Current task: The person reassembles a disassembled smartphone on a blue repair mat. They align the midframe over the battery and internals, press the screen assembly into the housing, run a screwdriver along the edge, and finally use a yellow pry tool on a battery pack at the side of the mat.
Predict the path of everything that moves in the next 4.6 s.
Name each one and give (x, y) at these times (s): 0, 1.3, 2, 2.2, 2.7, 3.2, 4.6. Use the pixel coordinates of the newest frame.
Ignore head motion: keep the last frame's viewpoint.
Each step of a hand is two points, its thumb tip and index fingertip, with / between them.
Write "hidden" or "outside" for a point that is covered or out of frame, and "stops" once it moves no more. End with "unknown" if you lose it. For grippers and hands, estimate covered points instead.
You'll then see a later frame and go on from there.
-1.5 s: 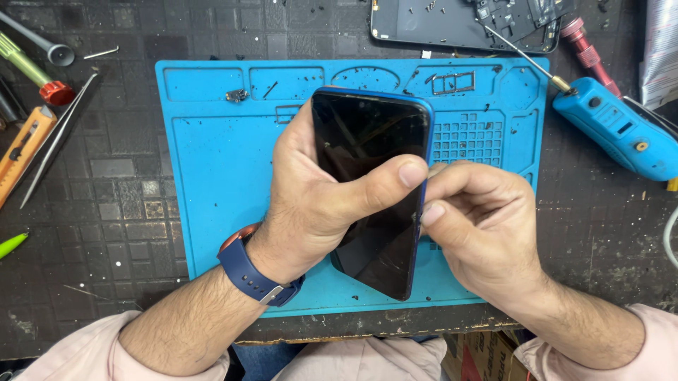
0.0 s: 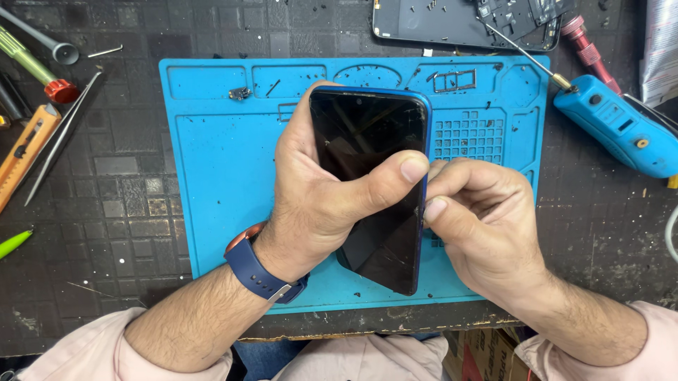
blue smartphone with black screen: (373, 187) (374, 186) (377, 188) (376, 188) (365, 182) (344, 162) (341, 174)
pink precision screwdriver: (591, 56) (591, 56) (591, 56) (591, 56) (591, 56) (591, 56) (579, 44)
left hand: (413, 166)/(382, 114) (413, 165)/(386, 114) (415, 168)/(389, 112) (414, 166)/(388, 111) (402, 157)/(377, 117) (367, 126)/(348, 103) (370, 139)/(358, 97)
right hand: (429, 206)/(429, 206) (429, 198)/(428, 199) (433, 198)/(430, 204) (433, 198)/(431, 203) (423, 201)/(415, 192) (407, 227)/(424, 164) (569, 105)/(571, 93)

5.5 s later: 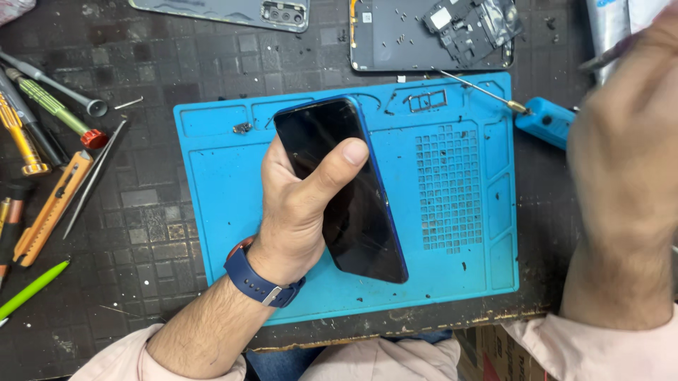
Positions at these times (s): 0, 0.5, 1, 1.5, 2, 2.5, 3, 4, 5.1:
pink precision screwdriver: (614, 53) (488, 138) (490, 168) (494, 169) (496, 174) (501, 172) (499, 170) (499, 165) (507, 167)
left hand: (357, 150)/(354, 116) (351, 161)/(346, 147) (354, 163)/(348, 152) (362, 163)/(347, 151) (363, 166)/(340, 140) (367, 163)/(337, 133) (368, 165)/(344, 133) stops
right hand: (638, 55)/(612, 80) (534, 122)/(476, 142) (439, 186)/(475, 166) (452, 195)/(459, 176) (448, 197)/(461, 173) (446, 201)/(460, 177) (455, 192)/(470, 166) (449, 188)/(460, 166) (466, 184)/(473, 164)

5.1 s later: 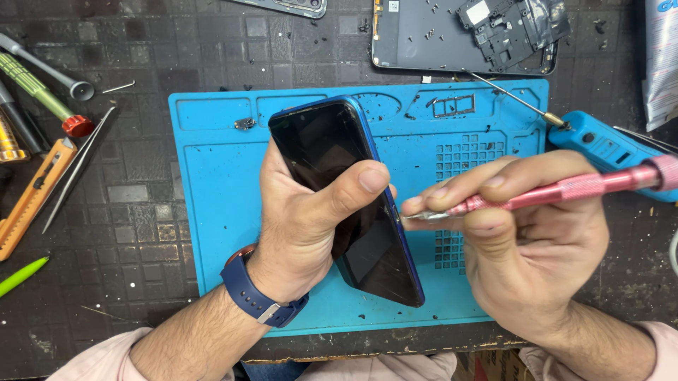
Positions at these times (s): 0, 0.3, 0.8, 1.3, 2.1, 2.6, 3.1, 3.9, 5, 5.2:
blue smartphone with black screen: (349, 201) (354, 205) (356, 209) (355, 210) (355, 207) (361, 205) (369, 206) (358, 202) (344, 211) (335, 217)
pink precision screwdriver: (546, 194) (488, 156) (471, 176) (475, 176) (477, 176) (486, 171) (494, 179) (466, 201) (504, 120) (527, 101)
left hand: (379, 172)/(355, 135) (396, 185)/(353, 144) (395, 195)/(351, 149) (396, 194)/(351, 135) (398, 190)/(351, 141) (388, 174)/(360, 143) (408, 190)/(374, 143) (390, 177)/(349, 140) (365, 165)/(356, 131) (324, 152)/(342, 140)
right hand: (491, 205)/(499, 181) (441, 193)/(427, 183) (416, 218)/(417, 226) (416, 218)/(418, 227) (417, 218)/(415, 221) (422, 214)/(415, 200) (434, 216)/(434, 212) (427, 243)/(428, 226) (498, 137)/(514, 128) (537, 133)/(544, 113)

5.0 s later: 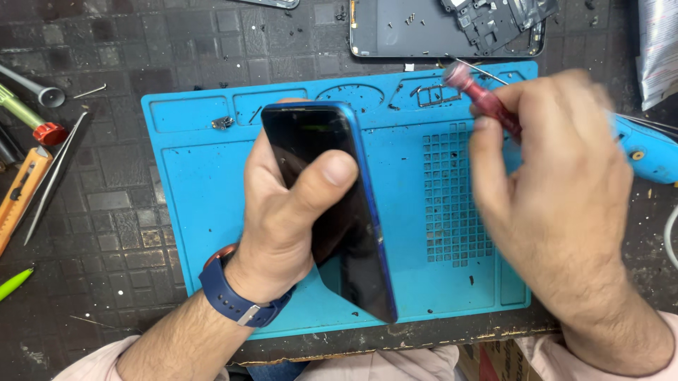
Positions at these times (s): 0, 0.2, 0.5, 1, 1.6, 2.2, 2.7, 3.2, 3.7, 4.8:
blue smartphone with black screen: (329, 208) (320, 215) (309, 206) (274, 176) (278, 174) (355, 207) (367, 208) (358, 210) (350, 208) (333, 192)
pink precision screwdriver: (493, 106) (517, 85) (506, 95) (508, 102) stops
left hand: (346, 161)/(339, 125) (301, 150)/(325, 135) (279, 156)/(298, 128) (213, 111)/(244, 119) (237, 131)/(241, 117) (383, 183)/(348, 140) (400, 191)/(353, 144) (392, 192)/(343, 150) (383, 186)/(332, 146) (338, 151)/(314, 128)
right hand: (488, 124)/(505, 114) (530, 118)/(535, 97) (514, 123)/(528, 91) (395, 272)/(362, 228) (399, 264)/(383, 242) (427, 212)/(414, 190) (427, 214)/(431, 211) (423, 235)/(427, 218) (418, 245)/(412, 224) (404, 269)/(386, 240)

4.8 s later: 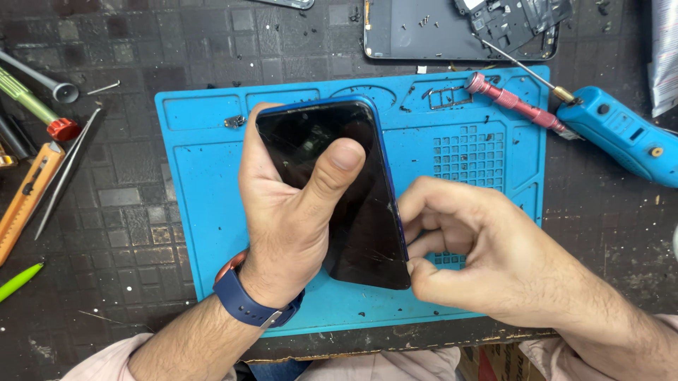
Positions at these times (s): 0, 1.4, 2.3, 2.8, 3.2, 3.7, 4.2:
blue smartphone with black screen: (341, 193) (355, 207) (323, 175) (309, 167) (313, 167) (316, 165) (326, 165)
left hand: (349, 152)/(324, 128) (342, 150)/(337, 110) (309, 132)/(290, 118) (289, 121)/(278, 110) (286, 116)/(280, 107) (288, 111)/(283, 100) (290, 110)/(291, 99)
right hand: (410, 271)/(393, 241) (410, 260)/(393, 253) (414, 252)/(406, 232) (410, 252)/(398, 240) (413, 262)/(402, 242) (418, 267)/(404, 246) (424, 264)/(409, 238)

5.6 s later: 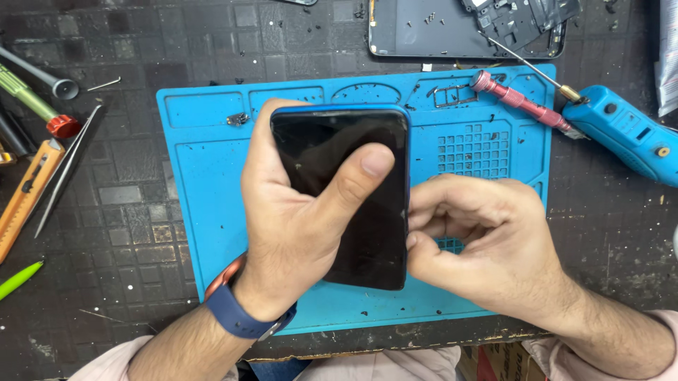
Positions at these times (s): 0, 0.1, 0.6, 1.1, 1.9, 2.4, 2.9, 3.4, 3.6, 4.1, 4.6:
blue smartphone with black screen: (347, 195) (353, 201) (326, 190) (361, 211) (374, 213) (384, 222) (383, 229) (385, 230) (365, 201) (346, 192) (356, 193)
left hand: (381, 160)/(343, 131) (389, 176)/(343, 141) (344, 142)/(316, 103) (395, 166)/(373, 127) (417, 183)/(388, 137) (429, 205)/(398, 164) (436, 226)/(400, 185) (438, 229)/(398, 183) (408, 162)/(373, 127) (371, 145)/(340, 127) (392, 160)/(339, 128)
right hand: (415, 243)/(403, 222) (411, 247)/(406, 232) (433, 210)/(411, 192) (423, 216)/(415, 166) (437, 206)/(431, 129) (467, 178)/(453, 168) (476, 189)/(467, 185) (480, 186)/(469, 181) (469, 178)/(446, 153) (413, 236)/(393, 205) (418, 230)/(413, 216)

